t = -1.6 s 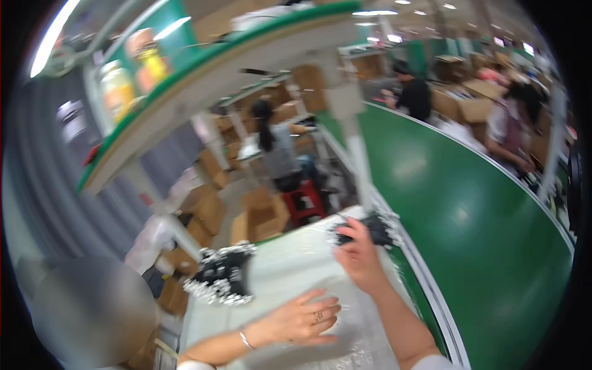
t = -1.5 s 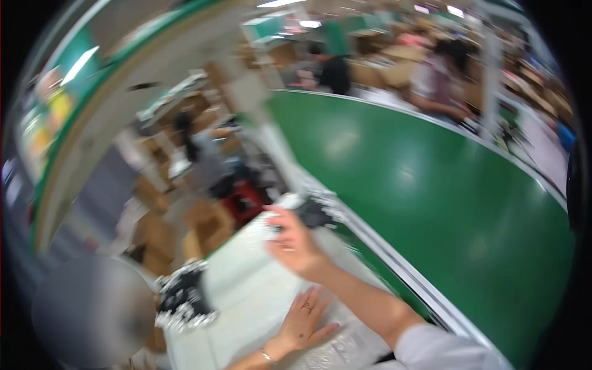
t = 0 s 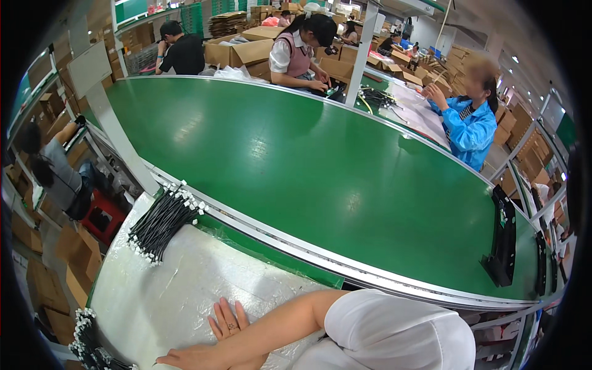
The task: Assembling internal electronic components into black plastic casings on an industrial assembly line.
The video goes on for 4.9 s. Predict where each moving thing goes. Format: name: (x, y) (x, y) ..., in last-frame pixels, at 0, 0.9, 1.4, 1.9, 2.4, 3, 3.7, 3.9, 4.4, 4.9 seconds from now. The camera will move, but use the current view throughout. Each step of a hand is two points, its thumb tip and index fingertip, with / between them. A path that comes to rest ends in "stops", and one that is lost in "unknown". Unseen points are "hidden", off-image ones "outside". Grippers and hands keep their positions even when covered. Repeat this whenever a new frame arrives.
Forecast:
black plastic casing with circuit board: (331, 92) (331, 92) (331, 92) (331, 92) (331, 92) (264, 129) (257, 347) outside (228, 367) (228, 353)
short piece of black tape: hidden hidden hidden hidden hidden hidden (243, 274) (244, 273) (247, 271) (281, 304)
right hand: outside/(158, 358) outside/(164, 357) outside/(158, 350) outside/(166, 359) (189, 367)/(150, 341) (241, 179)/(224, 138) (290, 315)/(268, 273) (279, 328)/(258, 296) (243, 279)/(244, 274) (275, 299)/(279, 292)

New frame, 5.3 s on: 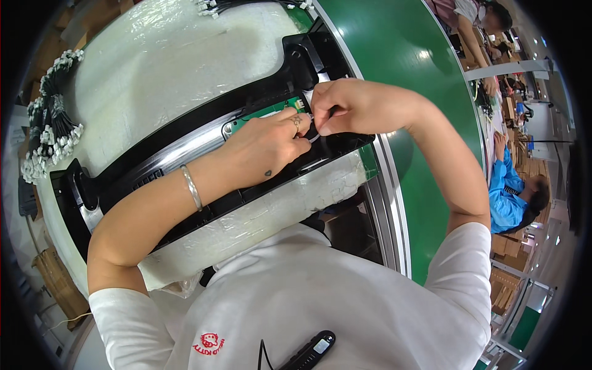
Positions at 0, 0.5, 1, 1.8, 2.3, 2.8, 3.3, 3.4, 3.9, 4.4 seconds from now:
black plastic casing with circuit board: (211, 153) (204, 149) (202, 150) (190, 166) (201, 171) (201, 171) (207, 173) (207, 173) (204, 173) (322, 57)
black cable with white connectors: hidden hidden hidden hidden outside (339, 69) (347, 67) (347, 68) (347, 66) hidden
left hand: (293, 153)/(303, 148) (297, 155)/(299, 151) (301, 160)/(310, 155) (293, 158)/(284, 155) (234, 65)/(234, 84) (291, 85)/(286, 100) (257, 90)/(243, 92) (256, 92)/(241, 97) (258, 88)/(244, 94) (300, 223)/(158, 237)
right hand: (326, 133)/(329, 130) (323, 133)/(320, 130) (323, 128)/(322, 124) (238, 0)/outside outside (302, 90)/(298, 81) (323, 103)/(324, 102) (322, 104)/(325, 102) (315, 107)/(317, 100) (364, 142)/(379, 131)

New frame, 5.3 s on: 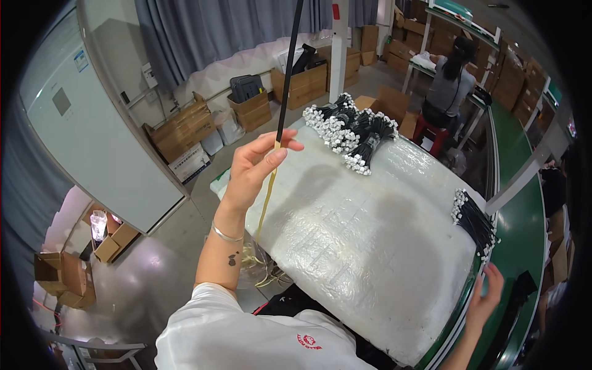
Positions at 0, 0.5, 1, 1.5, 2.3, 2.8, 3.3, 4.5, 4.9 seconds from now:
long black tape strip with yellow backing: (281, 125) (402, 180) (425, 177) (454, 156) (449, 142) (343, 35) (343, 35) hidden hidden
short piece of black tape: hidden hidden hidden hidden hidden (433, 196) (426, 208) (555, 245) hidden
left hand: (287, 154)/(292, 131) (381, 198)/(404, 178) (391, 203)/(413, 186) (453, 178)/(450, 176) (453, 177)/(447, 173) (368, 105)/(362, 96) (425, 219)/(423, 214) (486, 280)/(494, 270) (484, 247)/(482, 242)
right hand: (480, 280)/(487, 269) (398, 202)/(404, 195) (422, 209)/(425, 202) (449, 226)/(453, 219) (455, 186)/(449, 183) (441, 193)/(432, 192) (432, 224)/(430, 205) (533, 241)/(555, 237) (515, 219)/(532, 209)

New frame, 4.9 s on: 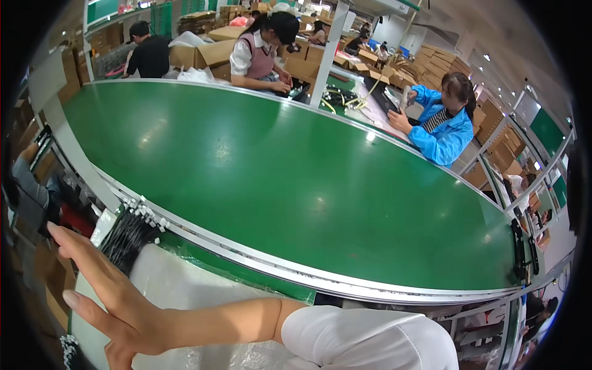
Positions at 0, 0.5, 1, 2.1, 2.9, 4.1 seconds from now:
black plastic casing with circuit board: (298, 92) (298, 92) (298, 92) (298, 92) (218, 127) outside
right hand: (77, 303)/(64, 220) (80, 345)/(77, 356) outside (86, 241)/(77, 222) (204, 176)/(185, 140) (224, 338)/(191, 327)

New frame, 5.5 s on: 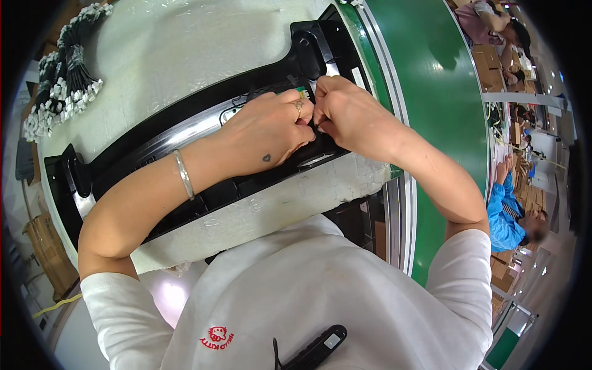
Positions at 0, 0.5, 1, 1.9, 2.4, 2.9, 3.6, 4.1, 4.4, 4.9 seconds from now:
black plastic casing with circuit board: (205, 143) (206, 143) (194, 167) (200, 174) (200, 174) (200, 174) (205, 169) (208, 166) (201, 165) (443, 23)
black cable with white connectors: hidden hidden hidden hidden (352, 9) (363, 62) (356, 60) (356, 61) (356, 59) hidden
left hand: (299, 144)/(302, 142) (295, 149)/(316, 147) (300, 161)/(316, 160) (313, 117)/(321, 118) (285, 2)/(293, 32) (302, 70)/(303, 90) (278, 82)/(263, 84) (279, 81)/(264, 86) (261, 14)/(254, 42) (69, 228)/(66, 263)
right hand: (327, 124)/(324, 122) (328, 124)/(327, 121) (320, 92)/(317, 85) outside (342, 20)/(336, 6) (319, 82)/(319, 75) (339, 101)/(335, 99) (331, 106)/(331, 104) (281, 188)/(282, 167) (452, 89)/(461, 100)

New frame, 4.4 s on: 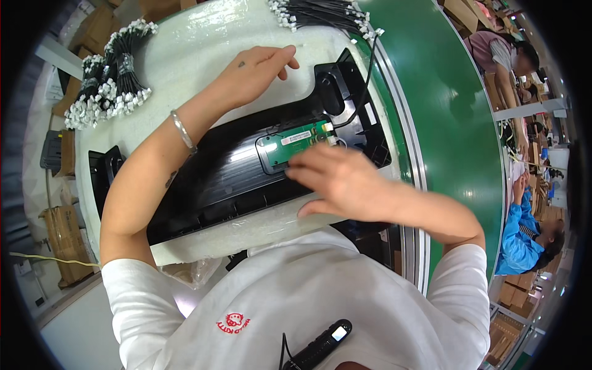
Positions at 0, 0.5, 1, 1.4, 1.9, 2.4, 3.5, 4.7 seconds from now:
black plastic casing with circuit board: (239, 168) (440, 48) (458, 79) hidden hidden hidden hidden hidden
left hand: (290, 51)/(285, 74) (219, 106)/(167, 150) unknown
right hand: (304, 194)/(306, 176) (456, 110)/(466, 119) (440, 66)/(446, 56) (303, 48)/(288, 35) (83, 170)/(36, 191) (98, 113)/(37, 134) (96, 44)/(92, 41) (224, 66)/(204, 51)

